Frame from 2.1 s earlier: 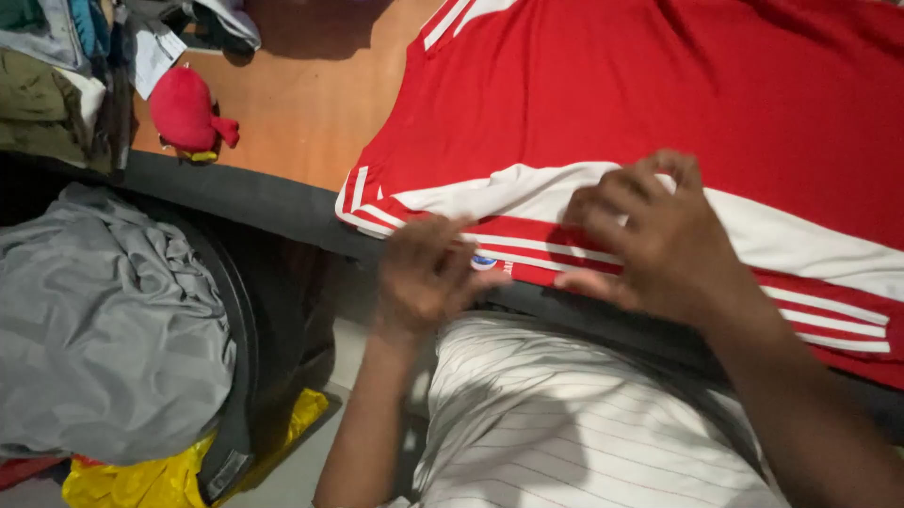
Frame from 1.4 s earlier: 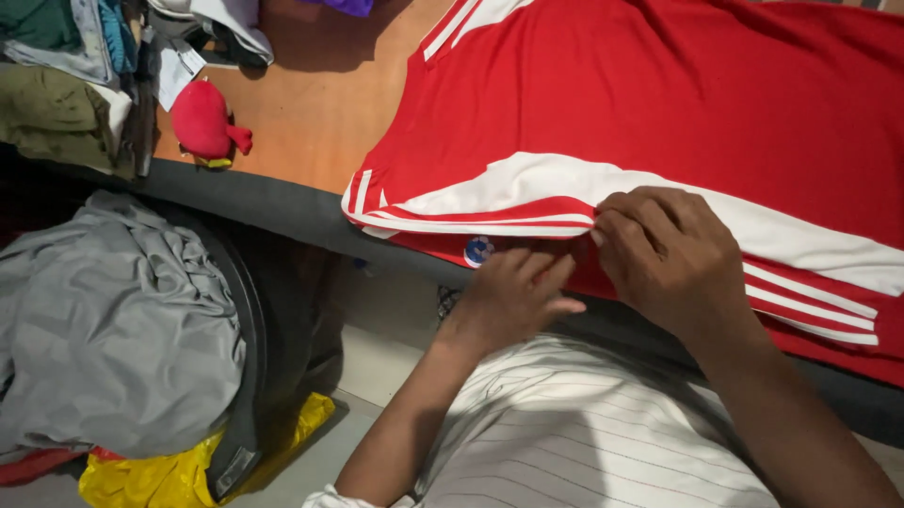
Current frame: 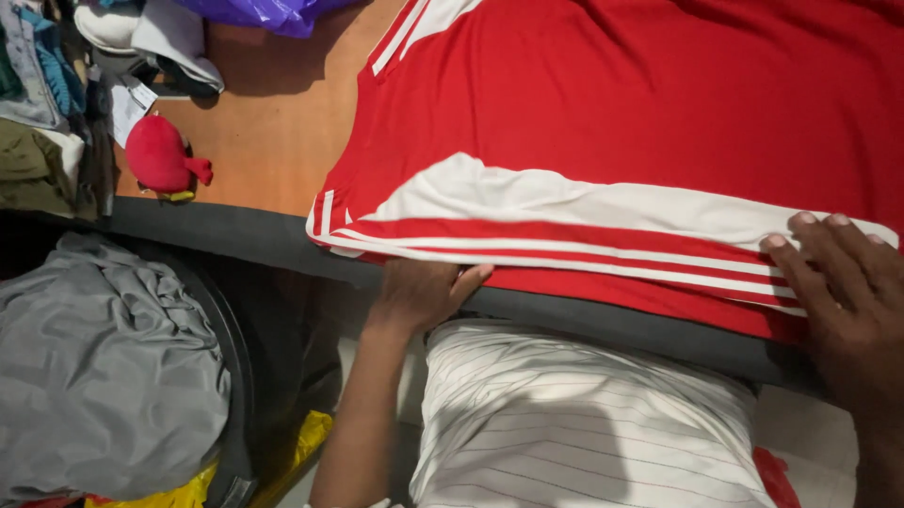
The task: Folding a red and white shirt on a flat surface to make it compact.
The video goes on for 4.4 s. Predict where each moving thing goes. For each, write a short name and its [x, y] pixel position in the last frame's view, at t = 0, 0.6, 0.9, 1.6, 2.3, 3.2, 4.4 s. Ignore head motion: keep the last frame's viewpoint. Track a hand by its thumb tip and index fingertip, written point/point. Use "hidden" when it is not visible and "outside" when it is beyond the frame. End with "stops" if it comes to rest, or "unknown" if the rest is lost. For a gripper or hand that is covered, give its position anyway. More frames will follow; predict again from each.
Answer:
red and white long-sleeved shirt: [629, 162] [613, 156] [619, 151] [624, 162] [631, 167] [685, 167] [685, 167]
left hand: [489, 266]/[466, 247] [348, 248]/[342, 230] [368, 260]/[335, 230] [445, 159]/[432, 170] [434, 240]/[389, 152] [519, 277]/[519, 190] [480, 288]/[453, 179]
right hand: [784, 285]/[774, 239] [794, 368]/[802, 259] [806, 350]/[818, 259] [822, 261]/[841, 214] [757, 326]/[798, 240] [890, 306]/outside [885, 324]/outside

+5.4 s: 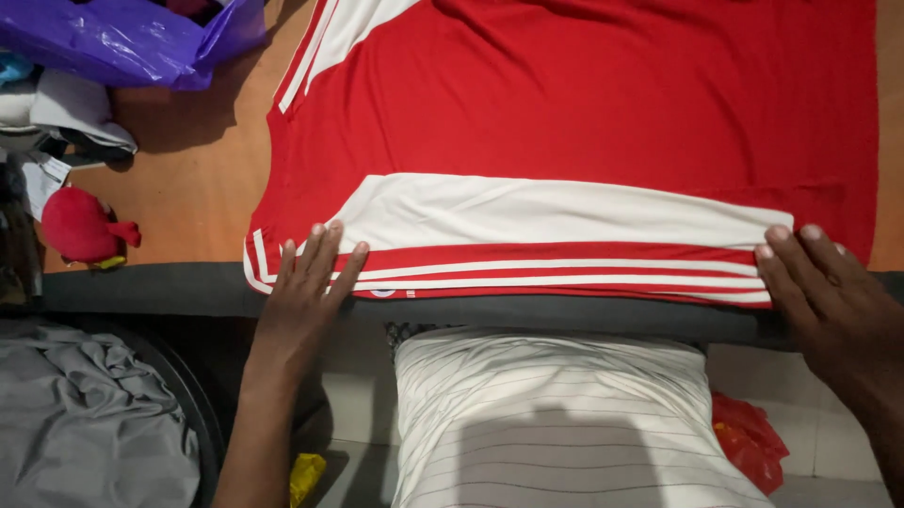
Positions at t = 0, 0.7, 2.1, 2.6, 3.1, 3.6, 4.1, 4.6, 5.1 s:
red and white long-sleeved shirt: [565, 148] [565, 148] [568, 197] [567, 190] [551, 190] [525, 196] [507, 203] [523, 199] [516, 198]
left hand: [333, 275]/[361, 246] [421, 183]/[421, 127] [330, 132]/[298, 137] [318, 164]/[288, 165] [333, 177]/[337, 150] [334, 144]/[318, 100] [306, 115]/[240, 80] [261, 121]/[255, 102] [276, 96]/[271, 98]
right hand: [778, 296]/[762, 254] [777, 183]/[760, 129] [812, 133]/[854, 94] unknown

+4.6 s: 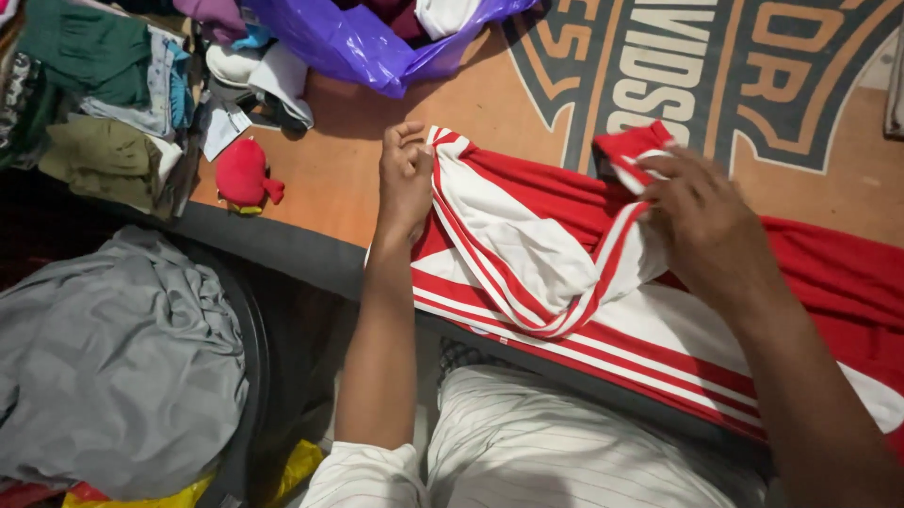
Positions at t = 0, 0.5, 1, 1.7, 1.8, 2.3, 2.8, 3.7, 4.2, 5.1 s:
red and white long-sleeved shirt: [643, 289] [641, 288] [642, 290] [640, 294] [643, 295] [646, 294] [664, 297] [665, 294] [677, 295] [670, 294]
left hand: [422, 147]/[420, 130] [447, 133]/[439, 132] [439, 131]/[417, 131] [425, 172]/[423, 138] [435, 152]/[437, 129] [505, 181]/[480, 117] [563, 240]/[560, 225] [653, 276]/[646, 233] [712, 278]/[693, 245] [853, 365]/[900, 274]
right hand: [645, 222]/[641, 181] [708, 253]/[708, 210] [749, 211]/[765, 195] [752, 209]/[764, 205] [748, 209]/[760, 208] [778, 225]/[796, 189] [895, 305]/outside outside outside outside

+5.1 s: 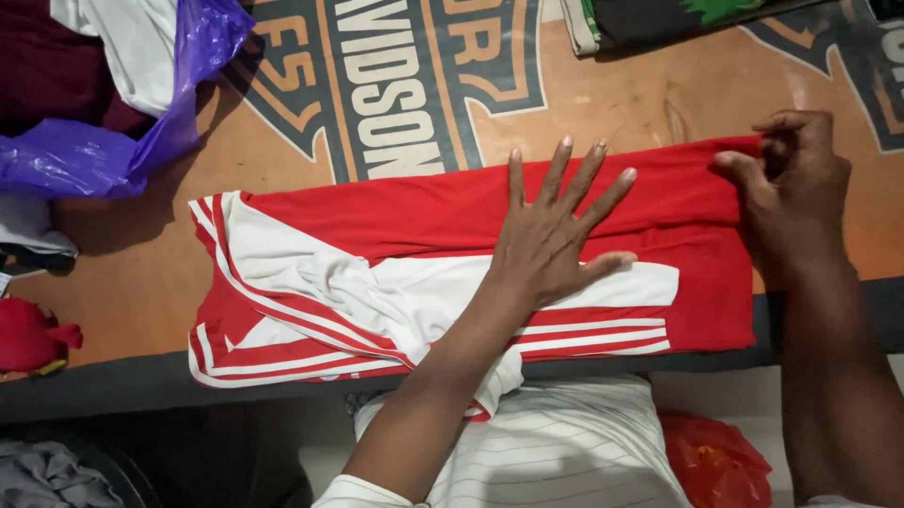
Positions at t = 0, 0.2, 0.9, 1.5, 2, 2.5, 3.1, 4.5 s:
left hand: [635, 259]/[631, 170] [633, 248]/[629, 167] [630, 245]/[622, 165] [629, 243]/[628, 169] [615, 243]/[595, 221] [509, 217]/[523, 196] [396, 247]/[374, 247] [201, 200]/[165, 193]
right hand: [721, 153]/[760, 128] [764, 203]/[776, 124] [732, 233]/[755, 230] [761, 227]/[772, 206] [724, 224]/[712, 205] [731, 221]/[720, 221] [583, 245]/[584, 210] [591, 165]/[598, 162]

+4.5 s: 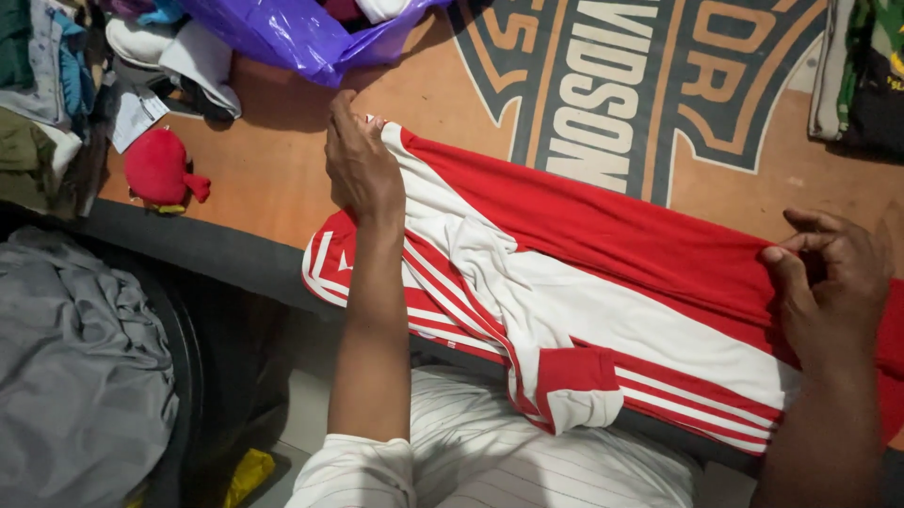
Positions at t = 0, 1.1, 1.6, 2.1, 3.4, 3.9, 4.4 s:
left hand: [376, 117]/[354, 96] [461, 271]/[444, 244] [449, 276]/[425, 253] [459, 160]/[437, 144] [488, 235]/[484, 201] [485, 222]/[464, 208] [487, 179]/[450, 183]
right hand: [776, 246]/[786, 247] [539, 391]/[550, 355] [591, 399]/[585, 391] [875, 261]/[849, 239] unknown

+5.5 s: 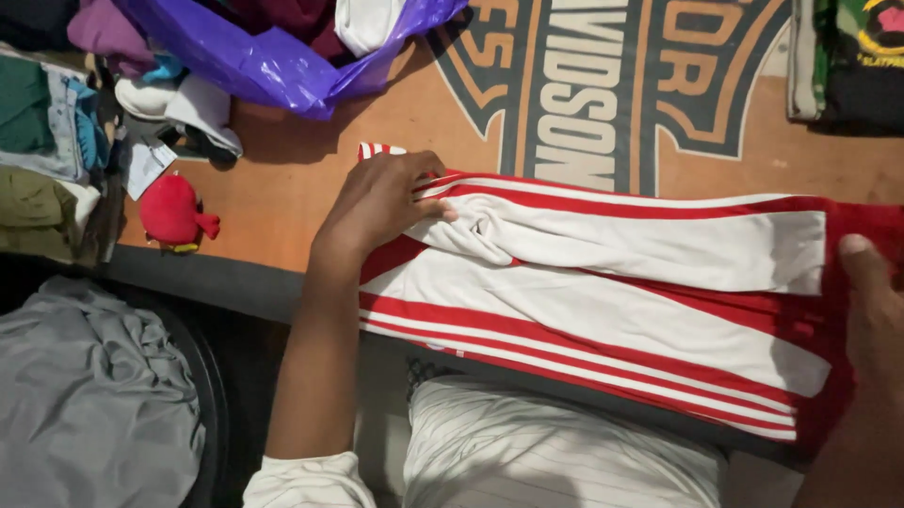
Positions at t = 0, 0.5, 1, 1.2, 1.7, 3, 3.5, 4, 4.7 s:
red and white long-sleeved shirt: [607, 282] [600, 288] [585, 291] [588, 292] [593, 292] [604, 287] [607, 287] [607, 289] [615, 289]
left hand: [446, 207]/[435, 182] [428, 236]/[429, 220] [428, 247]/[424, 223] [433, 226]/[421, 211] [427, 185]/[410, 196] [505, 268]/[485, 184] [522, 235]/[471, 211] [514, 278]/[467, 183] [409, 170]/[401, 180]
right hand: [845, 238]/[855, 224] [624, 253]/[652, 175] [517, 261]/[518, 270] [518, 253]/[511, 259] [634, 260]/[646, 250] [824, 204]/[840, 194] [826, 247]/[847, 238] [848, 230]/[893, 216] [652, 232]/[652, 191]

